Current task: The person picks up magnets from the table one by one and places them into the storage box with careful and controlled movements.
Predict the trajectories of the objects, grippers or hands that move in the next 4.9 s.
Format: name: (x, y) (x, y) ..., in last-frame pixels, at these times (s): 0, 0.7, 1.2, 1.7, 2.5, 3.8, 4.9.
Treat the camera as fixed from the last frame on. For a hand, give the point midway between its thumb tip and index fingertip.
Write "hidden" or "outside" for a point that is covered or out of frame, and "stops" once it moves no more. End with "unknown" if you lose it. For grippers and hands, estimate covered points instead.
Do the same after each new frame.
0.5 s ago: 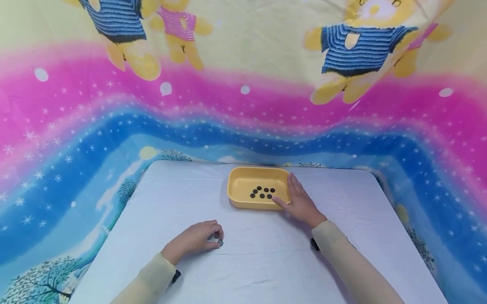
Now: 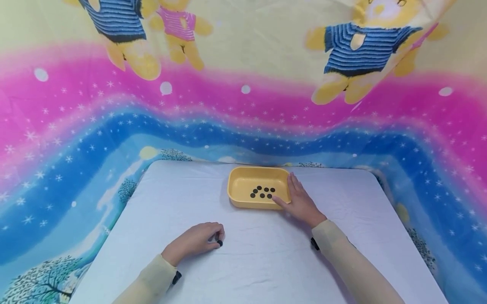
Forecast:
small round black magnet: (220, 243) (224, 238) (232, 216) (244, 195) (250, 183) (253, 185) (252, 188)
left hand: (223, 244) (227, 238) (235, 216) (246, 196) (253, 183) stops

